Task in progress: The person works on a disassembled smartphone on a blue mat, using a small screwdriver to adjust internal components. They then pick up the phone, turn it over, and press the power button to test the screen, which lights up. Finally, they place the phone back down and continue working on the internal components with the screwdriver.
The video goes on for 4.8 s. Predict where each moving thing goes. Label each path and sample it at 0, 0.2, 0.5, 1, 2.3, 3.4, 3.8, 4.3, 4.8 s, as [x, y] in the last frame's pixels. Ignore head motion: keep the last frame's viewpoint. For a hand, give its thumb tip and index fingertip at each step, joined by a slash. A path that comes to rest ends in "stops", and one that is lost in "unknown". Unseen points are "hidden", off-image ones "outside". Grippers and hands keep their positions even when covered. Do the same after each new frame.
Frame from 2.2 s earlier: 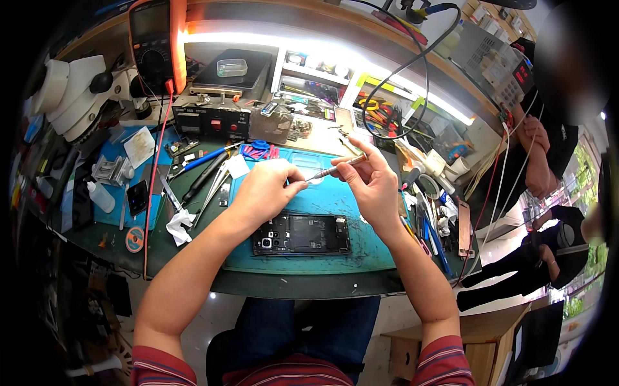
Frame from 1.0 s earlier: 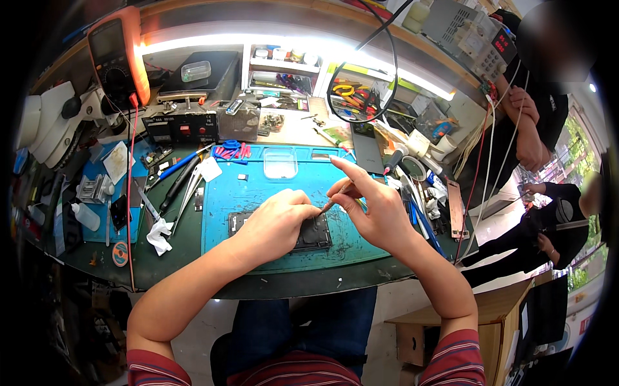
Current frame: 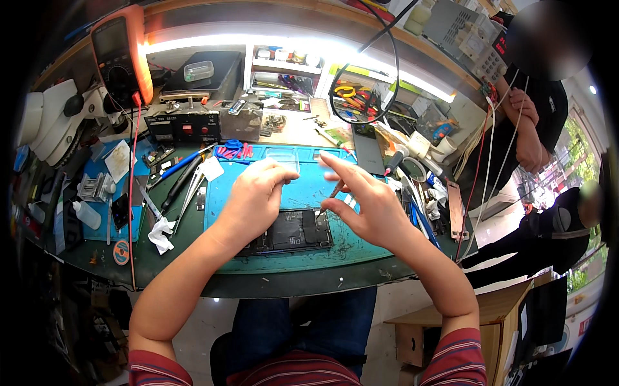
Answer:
small precision screwdriver: [335, 192] [332, 193] [331, 194] [329, 195] [315, 154] [319, 158] [347, 200] [348, 211] [342, 215]
left hand: [282, 182]/[295, 175] [281, 183]/[294, 176] [280, 182]/[293, 175] [270, 172]/[283, 166] [272, 169]/[272, 158] [289, 181]/[283, 176] [313, 221]/[309, 214] [316, 234]/[324, 226] [312, 225]/[320, 219]
right hand: [329, 200]/[324, 159] [326, 200]/[322, 157] [329, 200]/[317, 160] [326, 200]/[317, 154] [320, 149]/[327, 122] [324, 156]/[329, 125] [350, 198]/[353, 166] [350, 214]/[345, 176] [344, 215]/[331, 187]

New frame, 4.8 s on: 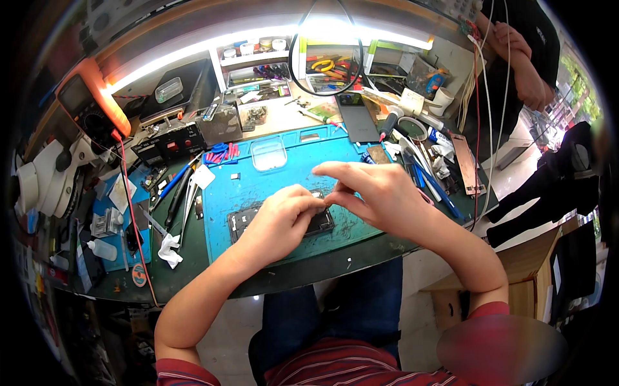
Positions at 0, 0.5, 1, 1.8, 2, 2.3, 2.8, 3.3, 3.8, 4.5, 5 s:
small precision screwdriver: [335, 193] [334, 194] [330, 187] [331, 190] [317, 132] [297, 145] [292, 143] [288, 136] [244, 189] [238, 187] [238, 188]
left hand: [311, 209]/[319, 201] [221, 143]/[227, 133] [218, 143]/[224, 134] [208, 138]/[212, 130] [221, 143]/[225, 134] [246, 155]/[246, 147] [267, 171]/[264, 162] [260, 164]/[256, 161] [230, 219]/[245, 206] [221, 208]/[226, 193] [197, 191]/[194, 176]
right hand: [339, 193]/[316, 167] [330, 193]/[315, 147] [328, 191]/[311, 148] [330, 181]/[312, 140] [320, 130]/[320, 97] [296, 138]/[299, 113] [292, 135]/[296, 109] [291, 129]/[293, 105] [249, 186]/[225, 156] [236, 190]/[209, 156] [225, 193]/[215, 151]

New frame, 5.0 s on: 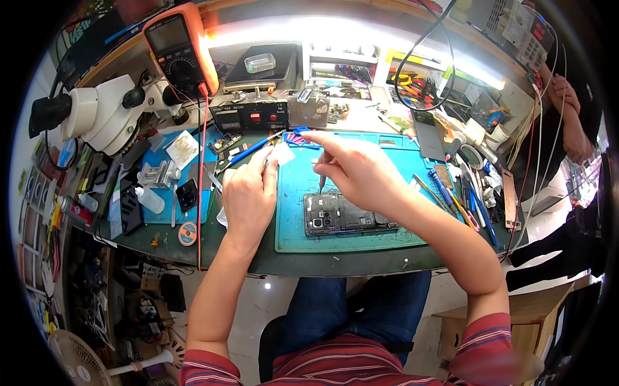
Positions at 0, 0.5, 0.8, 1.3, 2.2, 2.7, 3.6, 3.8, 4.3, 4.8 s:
small precision screwdriver: [324, 172] [325, 171] [327, 169] [379, 141] [347, 164] [336, 185] [320, 196] [320, 195] [317, 193] [313, 190]
left hand: [272, 166]/[271, 151] [279, 168]/[278, 146] [279, 170]/[280, 148] [289, 178]/[292, 157] [316, 189]/[312, 186] [312, 210]/[311, 206] [294, 222]/[305, 210] [293, 218]/[306, 198] stops
right hand: [309, 173]/[308, 132] [319, 170]/[310, 131] [323, 169]/[313, 136] [381, 135]/[388, 114] [349, 164]/[350, 125] [336, 187]/[324, 142] [325, 204]/[299, 167] [311, 207]/[298, 165] [310, 200]/[296, 159] [317, 192]/[290, 152]

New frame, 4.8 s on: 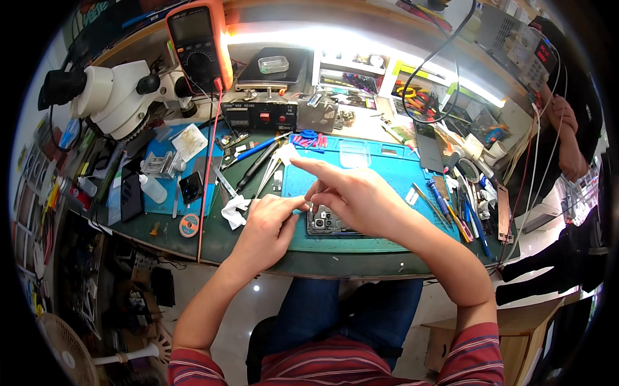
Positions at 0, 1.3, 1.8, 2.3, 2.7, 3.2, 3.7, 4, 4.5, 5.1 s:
small precision screwdriver: [318, 191] [375, 148] [374, 166] [372, 167] [363, 186] [355, 197] [353, 200] [352, 192] [352, 191] [365, 172]
left hand: [294, 219]/[305, 201] [349, 164]/[345, 154] [341, 187]/[343, 182] [345, 190]/[335, 184] [335, 213]/[335, 204] [315, 216]/[334, 215] [301, 169]/[309, 160] [303, 171]/[309, 163] [303, 173]/[309, 164] [314, 185]/[318, 176]
right hand: [321, 193]/[299, 153] [381, 142]/[388, 117] [380, 159]/[383, 131] [375, 164]/[377, 131] [363, 185]/[361, 144] [352, 202]/[341, 164] [349, 205]/[336, 159] [340, 202]/[333, 156] [344, 200]/[335, 153] [369, 168]/[373, 137]

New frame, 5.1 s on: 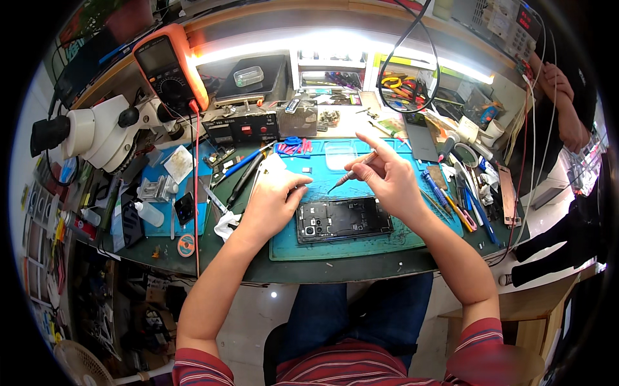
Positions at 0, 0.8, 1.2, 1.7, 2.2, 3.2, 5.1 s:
small precision screwdriver: [352, 173] [336, 180] [317, 195] [308, 188] [321, 196] [321, 154] [330, 204]
left hand: [304, 191]/[306, 181] [311, 201]/[306, 195] [297, 220]/[305, 211] [282, 211]/[301, 194] [277, 221]/[283, 206] [292, 247]/[300, 227] [292, 250]/[318, 227]
right hand: [355, 168]/[356, 135] [338, 179]/[334, 139] [319, 194]/[305, 150] [320, 187]/[306, 143] [328, 204]/[315, 156] [342, 176]/[335, 134] [329, 210]/[307, 169]

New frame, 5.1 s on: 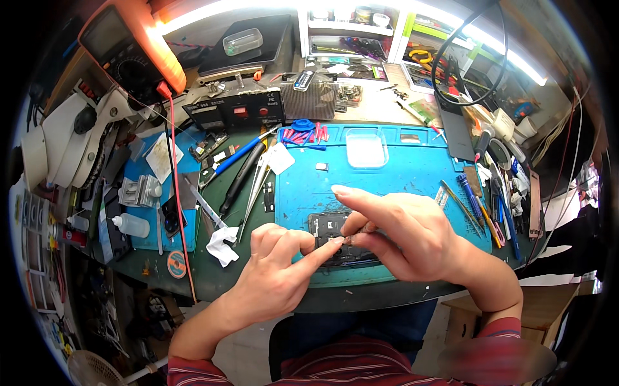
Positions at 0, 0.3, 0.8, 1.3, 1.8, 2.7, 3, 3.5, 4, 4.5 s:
small precision screwdriver: [360, 232] [353, 235] [349, 231] [358, 243] [354, 246] [487, 333] [456, 350] [456, 350] hidden hidden
left hand: [303, 267]/[337, 243] [303, 268]/[337, 242] [270, 236]/[282, 206] [263, 227]/[271, 196] [261, 223]/[265, 192] [285, 255]/[302, 242] [145, 258]/[127, 244] [97, 227]/[81, 222] [94, 241]/[73, 234] [207, 290]/[199, 280]
right hand: [356, 235]/[333, 189] [353, 240]/[326, 198] [351, 238]/[324, 195] [340, 233]/[321, 172] [337, 222]/[305, 174] [459, 188]/[458, 174] [462, 190]/[461, 176] [431, 217]/[430, 206] [325, 155]/[330, 144] [318, 162]/[318, 153]

